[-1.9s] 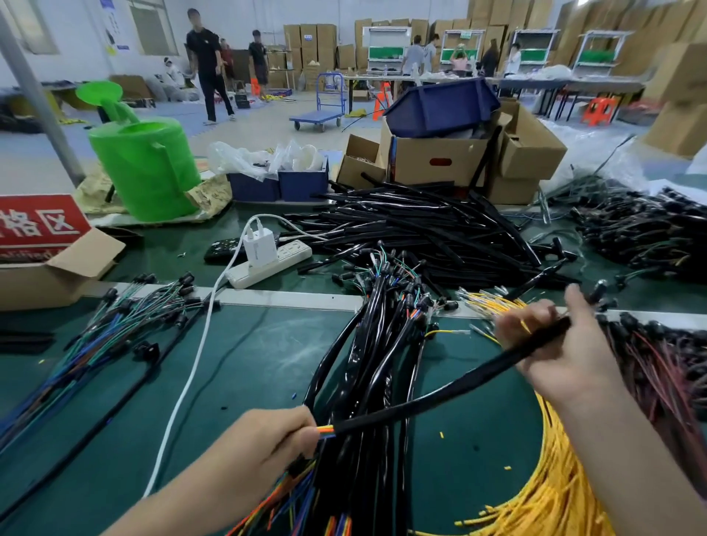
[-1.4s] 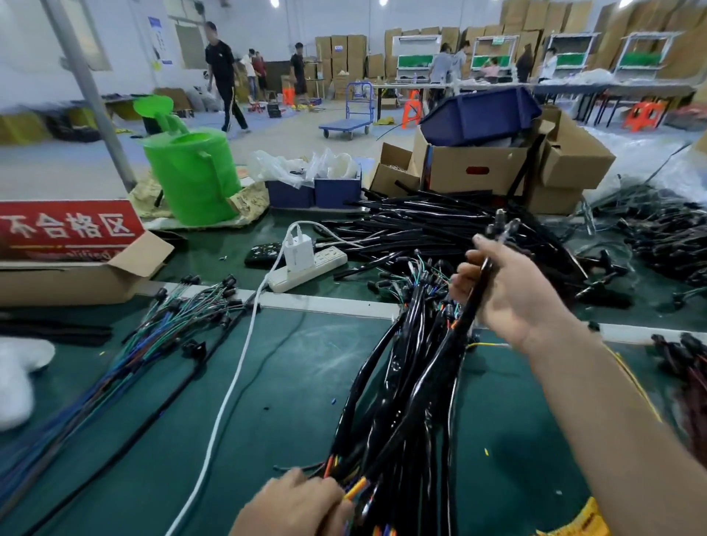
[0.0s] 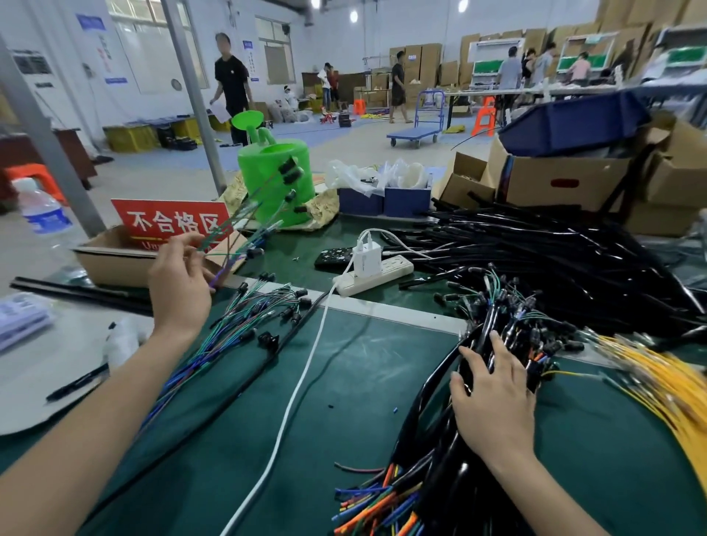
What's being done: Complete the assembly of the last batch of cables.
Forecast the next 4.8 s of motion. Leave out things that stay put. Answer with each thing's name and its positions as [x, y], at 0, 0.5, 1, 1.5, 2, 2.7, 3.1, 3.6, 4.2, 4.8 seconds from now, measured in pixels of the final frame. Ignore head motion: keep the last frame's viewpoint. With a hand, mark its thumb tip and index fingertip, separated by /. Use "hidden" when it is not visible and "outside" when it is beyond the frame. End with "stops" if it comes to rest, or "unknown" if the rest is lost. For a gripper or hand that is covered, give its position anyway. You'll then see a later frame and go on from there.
green, blue and purple wire bunch: [210, 265] [251, 282] [426, 371] [498, 344] [513, 372] [502, 371] [502, 383] [506, 382] [507, 405] [521, 352]
yellow wire: hidden hidden hidden hidden outside [690, 397] [558, 354] [501, 340] [437, 335] [492, 346]
left hand: [192, 247]/[198, 238] [247, 275]/[258, 263] [381, 370]/[385, 379] [481, 466]/[493, 477] [499, 444]/[519, 448] [496, 442]/[510, 457] [506, 449]/[513, 466] [503, 447]/[519, 460] [504, 456]/[526, 466] [505, 454]/[525, 467]
right hand: [453, 370]/[460, 343] [452, 371]/[461, 348] [475, 330]/[465, 344] [549, 237]/[541, 243] [661, 408]/[652, 405] [637, 328]/[638, 319] [610, 181]/[587, 193] [610, 258]/[593, 253] [488, 321]/[486, 316] [415, 391]/[416, 384]

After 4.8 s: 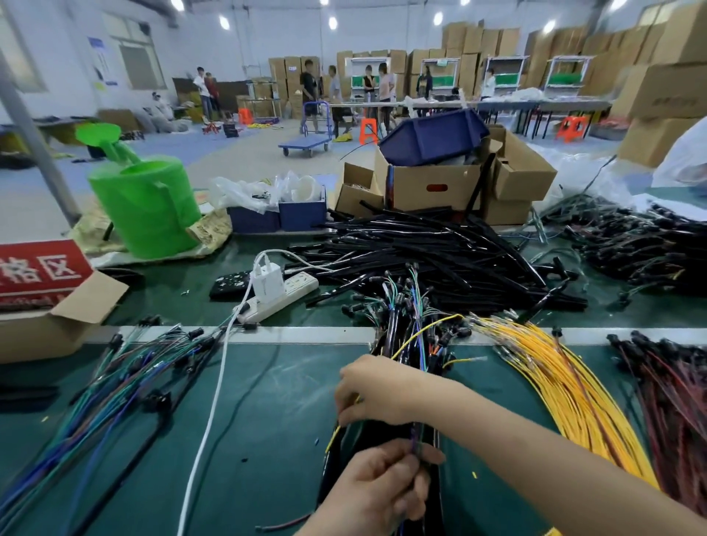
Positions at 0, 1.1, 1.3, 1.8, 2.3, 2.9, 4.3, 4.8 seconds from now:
green, blue and purple wire bunch: [421, 356] [415, 355] [417, 354] [414, 387] [414, 388] [411, 386] [401, 374] [405, 370]
yellow wire: [398, 353] [427, 402] [427, 405] [431, 382] [434, 380] [430, 380] [432, 375] [437, 375]
red and black wire pair: [585, 398] [585, 398] [585, 398] [585, 398] [644, 463] [532, 407] [437, 370] [444, 368]
left hand: [421, 459]/[440, 465] [425, 468]/[442, 462] [417, 458]/[429, 448] [430, 492]/[430, 478] [428, 477]/[434, 476] [423, 471]/[433, 471] [394, 465]/[438, 452] unknown
right hand: [333, 417]/[334, 409] [398, 442]/[389, 424] [405, 441]/[392, 435] [615, 372]/[626, 371] [573, 383]/[586, 390] [486, 267]/[487, 276] outside outside

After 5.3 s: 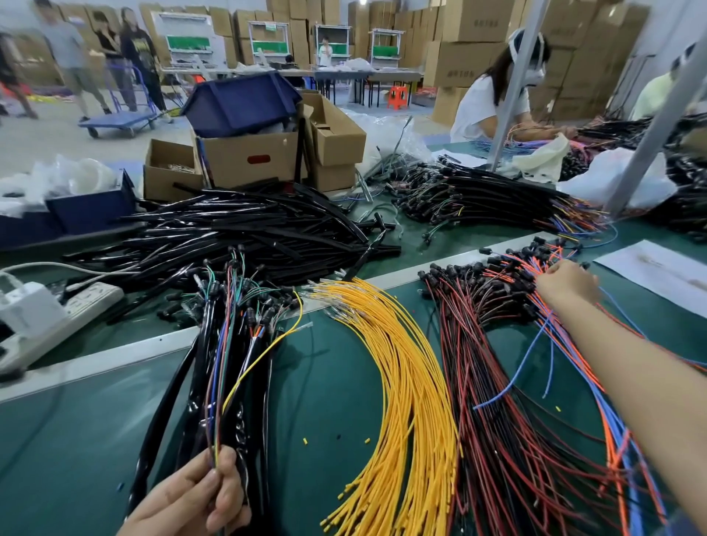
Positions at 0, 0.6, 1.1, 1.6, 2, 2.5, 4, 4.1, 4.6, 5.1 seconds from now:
green, blue and purple wire bunch: [220, 359] [219, 363] [220, 361] [214, 366] [210, 370] [215, 370] [246, 339] [243, 342] [226, 351] [194, 363]
yellow wire: [258, 356] [259, 360] [259, 359] [251, 355] [238, 379] [249, 370] [279, 356] [275, 358] [251, 364] [222, 376]
red and black wire pair: [225, 354] [224, 351] [218, 355] [178, 387] [153, 403] [153, 404] [255, 367] [241, 372] [109, 457] outside
orange and blue wire pair: [613, 337] [591, 318] [576, 298] [341, 183] [254, 391] [257, 373] [307, 362] [303, 363] [288, 379] [258, 391]
left hand: [213, 447]/[279, 438] [218, 470]/[274, 427] [223, 469]/[267, 424] [235, 471]/[244, 466] [239, 487]/[253, 467] [237, 457]/[265, 449] [102, 426]/[108, 396] [107, 427]/[107, 396] [149, 439]/[149, 434] [62, 511]/[123, 452]
right hand: [551, 282]/[550, 279] [492, 265]/[495, 267] [499, 242]/[500, 241] [440, 57]/[426, 77] [249, 305]/[246, 310] [267, 277]/[253, 263] [155, 431]/[144, 412] [156, 431]/[135, 418] [179, 477]/[154, 463] [159, 476]/[142, 464]

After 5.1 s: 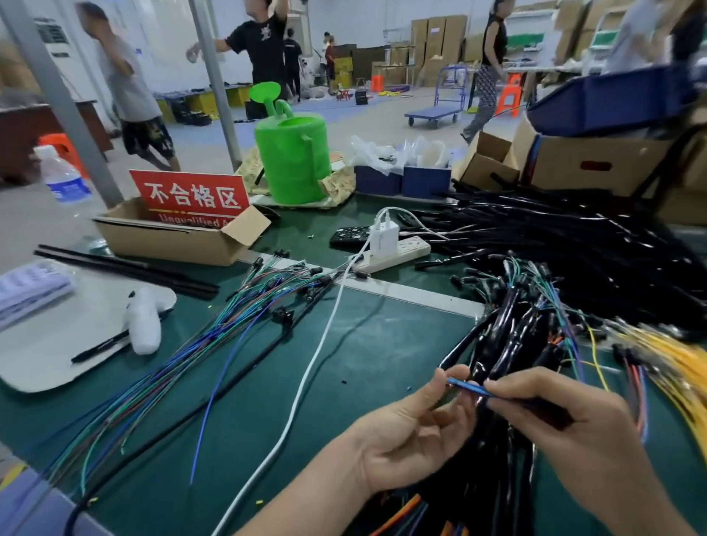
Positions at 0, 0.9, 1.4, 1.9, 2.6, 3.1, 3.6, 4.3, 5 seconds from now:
green, blue and purple wire bunch: [572, 343] [595, 354] [601, 360] [599, 360] [604, 357] [603, 361] [607, 365] stops
yellow wire: [600, 370] [635, 410] [641, 419] [635, 419] [640, 416] [648, 420] [647, 421] [646, 415] [648, 413]
red and black wire pair: [634, 392] [673, 426] [679, 430] [683, 425] [690, 438] [693, 442] [693, 441] [685, 428] [686, 421]
orange and blue wire pair: [643, 409] [691, 439] [700, 442] [701, 440] outside outside outside [706, 441] [703, 438]
black cable sleeve: hidden [484, 253] [490, 224] [387, 325] [360, 420] [360, 418] [367, 418] [374, 419] [373, 413]
left hand: [460, 388]/[474, 374] [431, 268]/[429, 253] [443, 203]/[440, 200] [466, 324]/[479, 342] [466, 418]/[482, 419] [469, 425]/[483, 421] [484, 431]/[481, 437] [483, 434]/[493, 451] [472, 429]/[488, 444]
right hand: [492, 409]/[485, 392] [476, 425]/[488, 429] [478, 420]/[487, 423] [493, 410]/[486, 399] [499, 411]/[497, 404] [495, 421]/[493, 421] [497, 427]/[498, 423] [502, 433]/[494, 423] [496, 424]/[491, 420]

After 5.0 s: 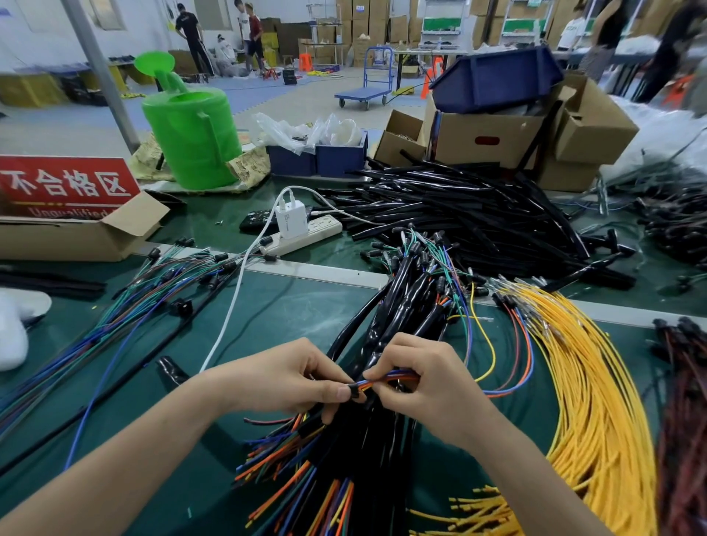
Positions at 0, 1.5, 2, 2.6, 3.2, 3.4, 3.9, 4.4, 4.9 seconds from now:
green, blue and purple wire bunch: [464, 315] [391, 289] [405, 260] [397, 260] [392, 304] [403, 308] [395, 318] [402, 336] [407, 339]
yellow wire: [492, 351] hidden [407, 259] [397, 257] [406, 297] [409, 314] [401, 324] [405, 345] [407, 345]
orange and blue wire pair: [528, 365] hidden [408, 264] [407, 261] [413, 300] [415, 315] [453, 320] [464, 339] [448, 326]
black cable sleeve: [254, 392] [267, 362] [265, 349] [248, 339] [252, 360] [251, 362] [257, 360] [267, 376] [271, 375]
left hand: [352, 391]/[367, 402] [393, 285]/[389, 316] [382, 272]/[385, 299] [362, 268]/[359, 302] [384, 313]/[385, 341] [387, 308]/[378, 343] [379, 309]/[378, 364] [384, 319]/[378, 371] [396, 324]/[396, 378]
right hand: [374, 383]/[369, 380] [379, 242]/[372, 244] [403, 203]/[405, 206] [415, 218]/[445, 253] [362, 307]/[371, 281] [374, 325]/[375, 293] [402, 324]/[398, 321] [413, 342]/[411, 342] [408, 346]/[400, 341]

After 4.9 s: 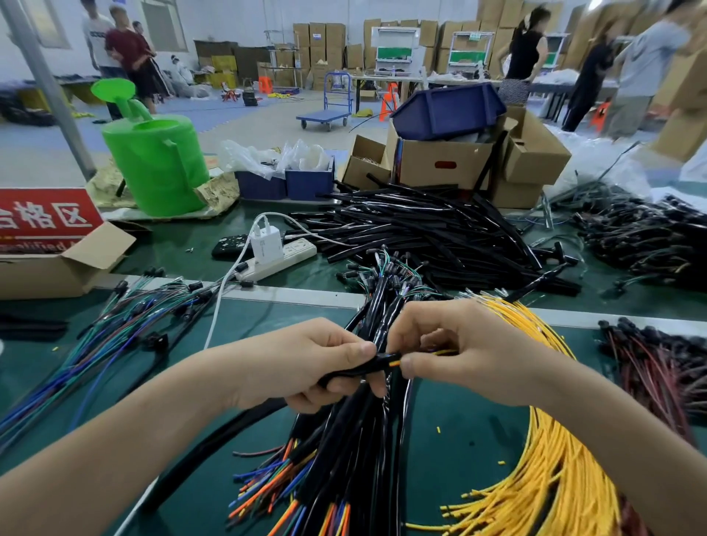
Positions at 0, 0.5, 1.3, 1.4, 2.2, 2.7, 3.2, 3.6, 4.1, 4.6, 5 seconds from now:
green, blue and purple wire bunch: [395, 358] [406, 328] [411, 335] [414, 343] [428, 370] hidden hidden hidden hidden hidden hidden
yellow wire: [395, 364] [412, 332] [404, 333] [405, 342] hidden hidden hidden hidden hidden hidden hidden
orange and blue wire pair: [430, 343] [416, 333] [415, 340] [417, 348] [429, 374] hidden hidden hidden hidden hidden hidden
black cable sleeve: [271, 404] [278, 394] [248, 395] [252, 399] [256, 404] [368, 326] [408, 347] [400, 350] [360, 400] [360, 406] [360, 406]
green, blue and purple wire bunch: hidden hidden hidden hidden hidden hidden hidden hidden hidden [39, 400] [58, 382]
left hand: [385, 345]/[389, 395] [397, 321]/[385, 365] [390, 331]/[372, 370] [384, 341]/[363, 381] [410, 371]/[382, 408] [336, 348]/[343, 367] [342, 411]/[340, 446] [363, 496]/[356, 490] [162, 333]/[142, 303] [110, 333]/[112, 336] [114, 298]/[134, 316]
right hand: [396, 364]/[390, 361] [408, 296]/[420, 327] [392, 367]/[419, 348] [402, 361]/[425, 351] [388, 419]/[421, 356] [477, 291]/[479, 281] [519, 297]/[490, 285] [463, 230]/[441, 243] [336, 329]/[351, 307] [336, 337]/[349, 312] [336, 337]/[348, 310]

